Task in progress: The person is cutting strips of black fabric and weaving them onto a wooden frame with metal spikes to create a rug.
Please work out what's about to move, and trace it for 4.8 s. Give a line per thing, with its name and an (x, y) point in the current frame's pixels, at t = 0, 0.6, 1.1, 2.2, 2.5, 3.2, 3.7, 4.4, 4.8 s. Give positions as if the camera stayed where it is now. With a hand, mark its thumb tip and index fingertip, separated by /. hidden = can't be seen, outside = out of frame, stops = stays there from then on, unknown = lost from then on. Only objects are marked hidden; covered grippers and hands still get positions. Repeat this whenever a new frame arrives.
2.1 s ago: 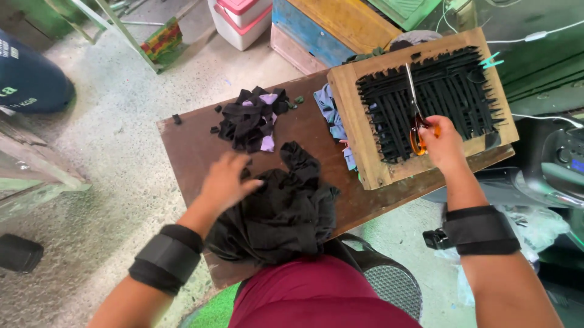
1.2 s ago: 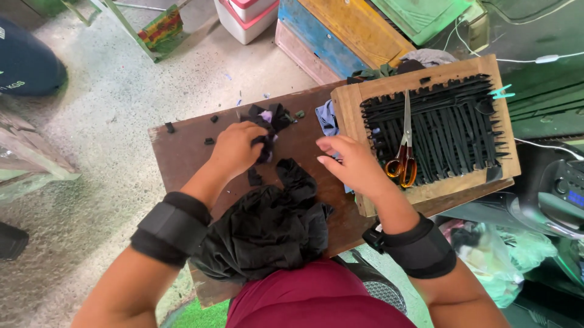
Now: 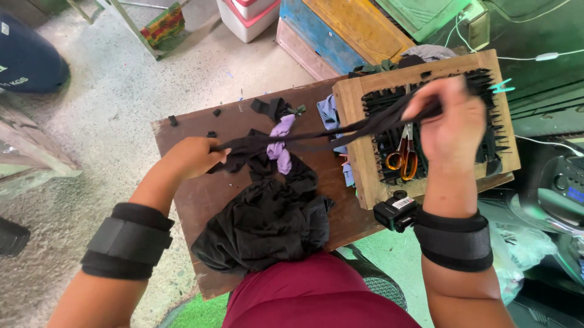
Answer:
bunch of black and purple fabric scraps: (283, 143) (306, 152) (292, 171) (294, 151) (334, 158) (386, 143) (359, 126) (379, 148) (378, 148)
left hand: (227, 155)/(220, 156) (284, 120)/(287, 115) (263, 168)/(266, 159) (304, 103)/(304, 100) (341, 152)/(353, 146) (261, 139)/(267, 128) (342, 154)/(372, 125) (323, 180)/(324, 160) (343, 163)/(350, 149)
right hand: (457, 84)/(428, 92) (327, 161)/(321, 157) (321, 213)/(311, 202) (303, 203)/(305, 194) (307, 169)/(307, 143) (395, 139)/(396, 122) (296, 185)/(290, 159) (383, 149)/(378, 126) (380, 160)/(384, 145)

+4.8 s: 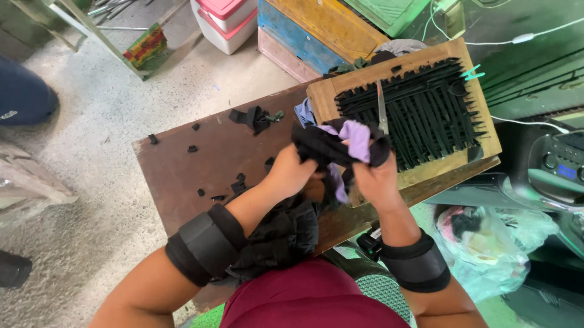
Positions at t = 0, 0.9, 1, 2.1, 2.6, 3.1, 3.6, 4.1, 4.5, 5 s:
large black fabric: (278, 235) (278, 235) (278, 235) (245, 204) (248, 195) (190, 101) (216, 157) (224, 175) (216, 180) (254, 208)
bunch of black and purple fabric scraps: (342, 146) (421, 118) stops
left hand: (316, 163)/(321, 149) (266, 153)/(273, 128) (263, 139)/(275, 116) (244, 198)/(235, 162) (215, 217)/(240, 195) (168, 109)/(166, 83) (175, 160)/(186, 129) (237, 194)/(226, 190) (283, 194)/(272, 201) (327, 176)/(329, 174)
right hand: (348, 157)/(349, 142) (427, 147)/(441, 131) (432, 145)/(438, 141) (288, 189)/(284, 172) (287, 227)/(266, 203) (251, 129)/(244, 119) (301, 154)/(294, 144) (300, 177)/(296, 160) (284, 217)/(285, 206) (353, 193)/(340, 179)

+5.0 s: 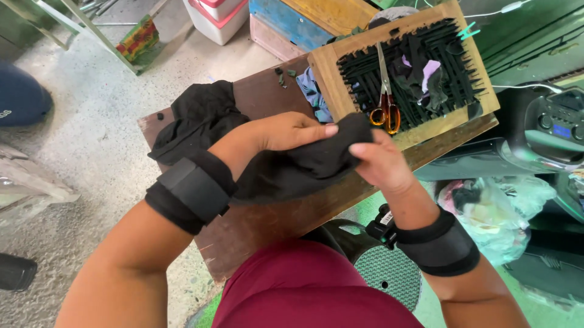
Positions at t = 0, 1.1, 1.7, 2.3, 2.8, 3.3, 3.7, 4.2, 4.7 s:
large black fabric: (265, 159) (246, 138) (317, 155) (309, 152) (311, 156) (306, 160) (276, 163) (214, 189) (233, 161)
left hand: (331, 131)/(333, 133) (412, 115)/(376, 121) (378, 141)/(370, 124) (319, 133)/(336, 115) (285, 136)/(305, 117) (239, 168)/(241, 151) (250, 170)/(255, 152) (187, 176)/(196, 168) (217, 97)/(218, 89)
right hand: (357, 149)/(343, 138) (370, 138)/(372, 102) (391, 148)/(400, 124) (421, 181)/(441, 144) (439, 164)/(444, 149) (567, 138)/(564, 132) (339, 193)/(330, 191) (274, 231)/(262, 231) (342, 219)/(327, 222)

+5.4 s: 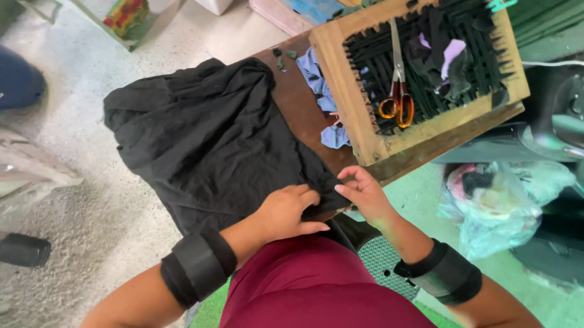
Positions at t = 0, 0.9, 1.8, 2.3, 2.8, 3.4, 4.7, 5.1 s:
large black fabric: (210, 146) (214, 150) (207, 141) (210, 142) (225, 147) (223, 178) (213, 133) (216, 130)
left hand: (322, 228)/(313, 206) (326, 231)/(328, 217) (307, 175)/(309, 177) (287, 155)/(283, 154) (286, 145)/(291, 147) (157, 113)/(154, 103) (299, 171)/(303, 140) (303, 189)/(317, 154)
right hand: (339, 189)/(343, 178) (343, 208)/(345, 193) (342, 229)/(337, 217) (346, 232)/(341, 226) (360, 220)/(350, 212) (356, 209)/(351, 206) (336, 191)/(338, 186) (393, 103)/(406, 85)

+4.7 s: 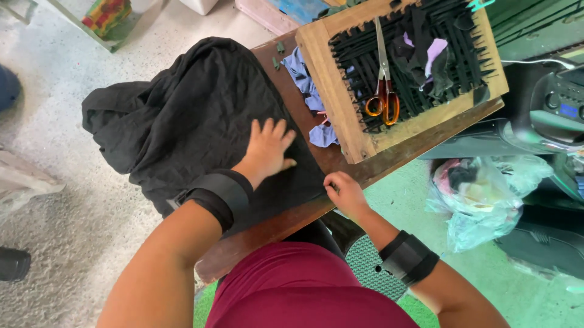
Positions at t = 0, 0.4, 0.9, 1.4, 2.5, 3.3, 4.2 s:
orange-handled scissors: (384, 79) (391, 76) (390, 70) (323, 187) (298, 175) (283, 145) (311, 175)
large black fabric: (201, 128) (204, 125) (200, 120) (223, 141) (209, 142) (194, 125) (213, 159)
left hand: (290, 166)/(294, 134) (294, 184)/(309, 148) (298, 189)/(312, 160) (188, 83)/(157, 48) (206, 234)/(202, 225) (114, 182)/(118, 165) (190, 277)/(179, 268)
right hand: (328, 185)/(330, 180) (384, 96)/(397, 78) (386, 99)/(397, 73) (337, 205)/(329, 182) (312, 193)/(307, 172) (302, 158)/(298, 144) (333, 190)/(323, 169)

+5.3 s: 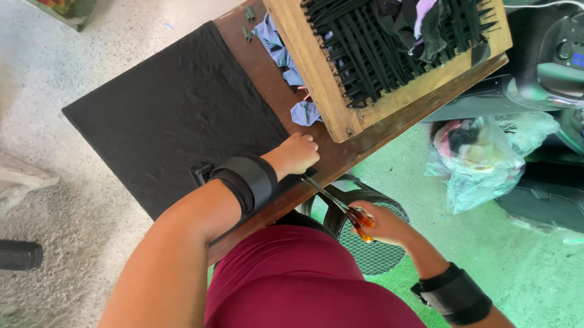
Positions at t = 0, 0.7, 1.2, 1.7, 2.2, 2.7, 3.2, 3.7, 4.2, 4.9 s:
orange-handled scissors: (339, 204) (326, 199) (324, 198) (325, 201) (323, 202) (319, 201) (316, 200) (314, 192) (332, 207) (332, 202)
large black fabric: (182, 123) (173, 122) (173, 118) (169, 123) (169, 123) (169, 123) (169, 123) (177, 130) (170, 128) (169, 133)
left hand: (306, 163)/(307, 163) (304, 168)/(307, 164) (303, 168)/(304, 167) (283, 179)/(296, 167) (290, 180)/(299, 170) (293, 180)/(302, 169) (293, 182)/(302, 171) (286, 192)/(290, 175) (285, 195)/(290, 179) (287, 196)/(293, 175)
right hand: (351, 233)/(349, 208) (331, 218)/(327, 199) (328, 216)/(323, 197) (332, 222)/(329, 203) (328, 225)/(326, 202) (320, 220)/(319, 202) (312, 214)/(314, 197) (316, 214)/(319, 198) (337, 224)/(335, 211) (337, 219)/(337, 209)

